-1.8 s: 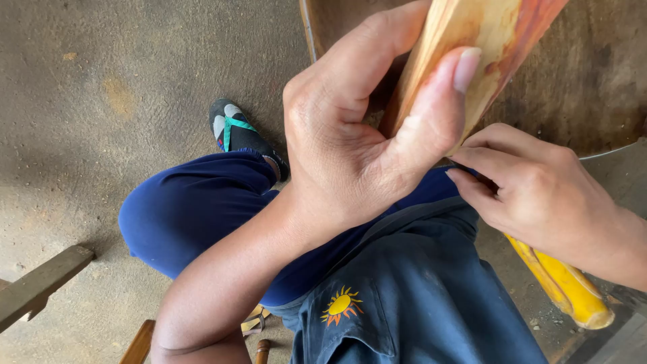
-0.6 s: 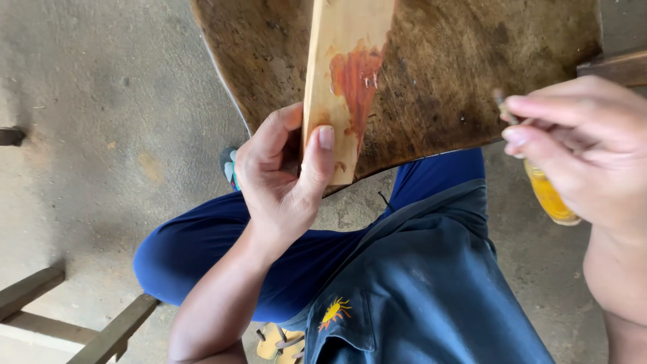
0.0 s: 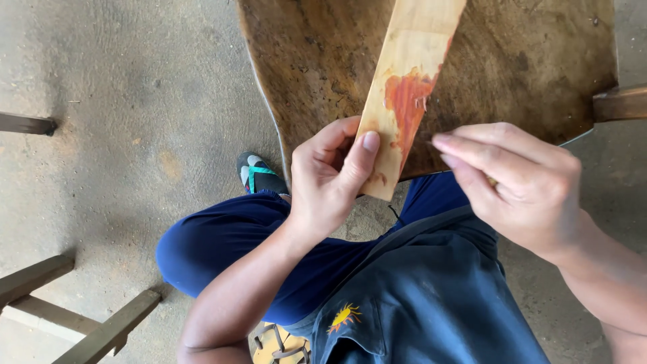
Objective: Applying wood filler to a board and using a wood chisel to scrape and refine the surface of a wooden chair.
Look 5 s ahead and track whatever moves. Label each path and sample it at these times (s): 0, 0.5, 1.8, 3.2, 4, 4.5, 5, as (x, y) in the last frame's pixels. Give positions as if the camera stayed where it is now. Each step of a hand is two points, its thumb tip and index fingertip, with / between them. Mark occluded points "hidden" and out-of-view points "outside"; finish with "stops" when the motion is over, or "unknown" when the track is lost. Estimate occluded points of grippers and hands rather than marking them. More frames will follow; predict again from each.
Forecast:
left hand: (371, 138)/(381, 141) (365, 140)/(366, 140) (303, 143)/(309, 120) (334, 127)/(342, 109) (352, 138)/(360, 137) (349, 137)/(362, 131) (346, 132)/(364, 133)
right hand: (447, 148)/(437, 139) (439, 136)/(425, 136) (444, 147)/(410, 139) (427, 131)/(425, 117) (444, 122)/(433, 115) (433, 122)/(418, 123) (422, 137)/(413, 133)

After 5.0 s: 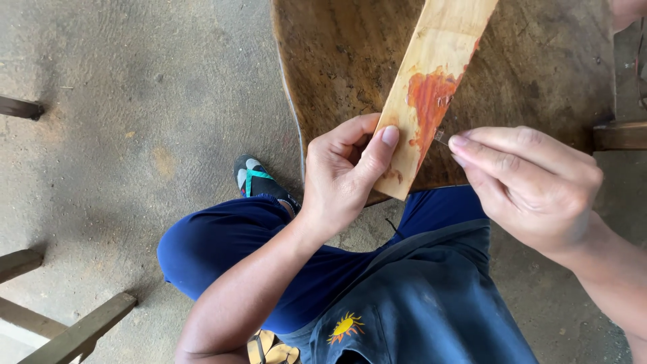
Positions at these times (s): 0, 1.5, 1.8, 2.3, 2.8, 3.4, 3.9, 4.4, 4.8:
left hand: (391, 133)/(403, 137) (343, 100)/(345, 83) (342, 104)/(344, 87) (341, 101)/(345, 88) (339, 107)/(344, 92) (311, 85)/(322, 72) (280, 66)/(302, 63) (276, 68)/(297, 64) (275, 69)/(295, 71)
right hand: (460, 144)/(454, 140) (441, 143)/(410, 140) (436, 146)/(412, 147) (422, 163)/(412, 142) (420, 173)/(412, 162) (463, 155)/(457, 131) (532, 133)/(525, 111) (523, 134)/(516, 112) (520, 137)/(515, 115)

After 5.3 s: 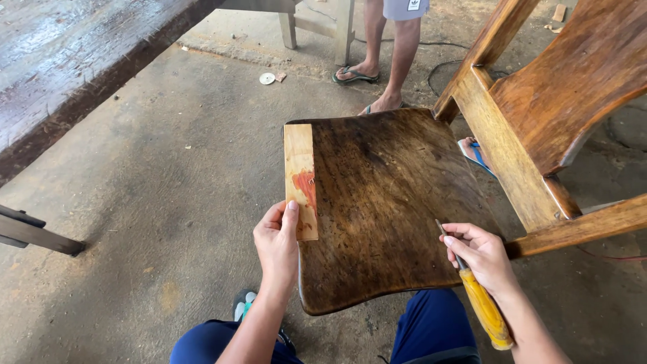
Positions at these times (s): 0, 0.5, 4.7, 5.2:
left hand: (292, 205)/(301, 204) (289, 202)/(296, 201) (258, 257)/(265, 253) (293, 264)/(296, 256)

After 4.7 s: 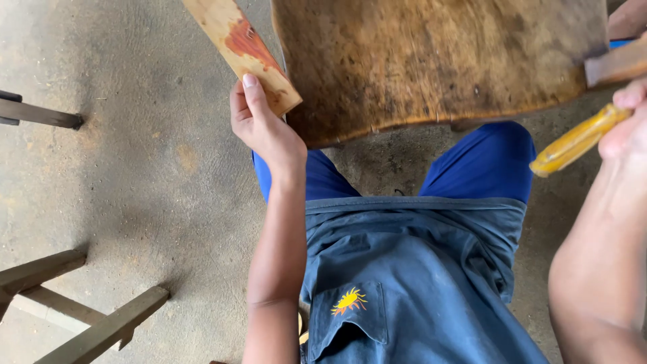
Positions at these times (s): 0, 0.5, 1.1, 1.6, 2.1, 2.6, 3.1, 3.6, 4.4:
left hand: (245, 82)/(254, 77) (290, 76)/(295, 67) (293, 86)/(286, 71) (278, 84)/(295, 71) (280, 83)/(293, 71) (282, 85)/(295, 74) (267, 93)/(274, 77) stops

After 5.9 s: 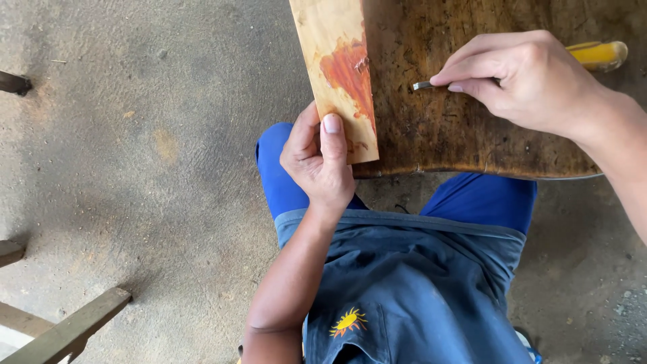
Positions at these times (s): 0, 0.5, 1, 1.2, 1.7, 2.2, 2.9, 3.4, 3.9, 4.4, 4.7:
left hand: (330, 120)/(334, 99) (328, 119)/(334, 99) (332, 118)/(336, 97) (335, 118)/(338, 97) (357, 117)/(356, 96) (365, 117)/(361, 102) (344, 114)/(342, 97) (343, 113)/(342, 96) (344, 111)/(341, 93) (344, 113)/(343, 96) (345, 113)/(350, 103)
right hand: (449, 84)/(435, 81) (456, 78)/(432, 86) (426, 110)/(419, 92) (435, 119)/(423, 104) (457, 85)/(450, 70) (440, 85)/(421, 82) (438, 69)/(422, 66) (443, 64)/(420, 65) (424, 88)/(415, 68) (423, 103)/(416, 82) (452, 82)/(444, 61)

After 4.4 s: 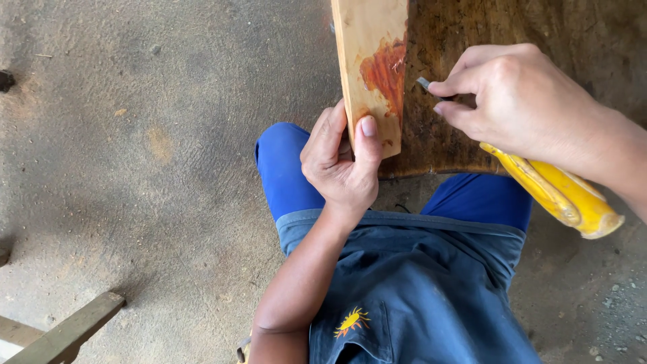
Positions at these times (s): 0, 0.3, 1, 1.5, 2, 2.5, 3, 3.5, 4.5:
left hand: (366, 118)/(362, 99) (369, 118)/(370, 107) (369, 121)/(368, 101) (360, 126)/(365, 102) (365, 111)/(367, 96) (368, 105)/(365, 84) (368, 107)/(364, 88) (362, 107)/(360, 87) (376, 106)/(372, 88)
right hand: (439, 106)/(431, 85) (472, 86)/(463, 64) (535, 81)/(522, 47) (527, 62)/(503, 44) (504, 26)/(470, 30) (470, 39)/(441, 46) (505, 20)/(451, 38) (455, 81)/(439, 58) (476, 195)/(472, 174)

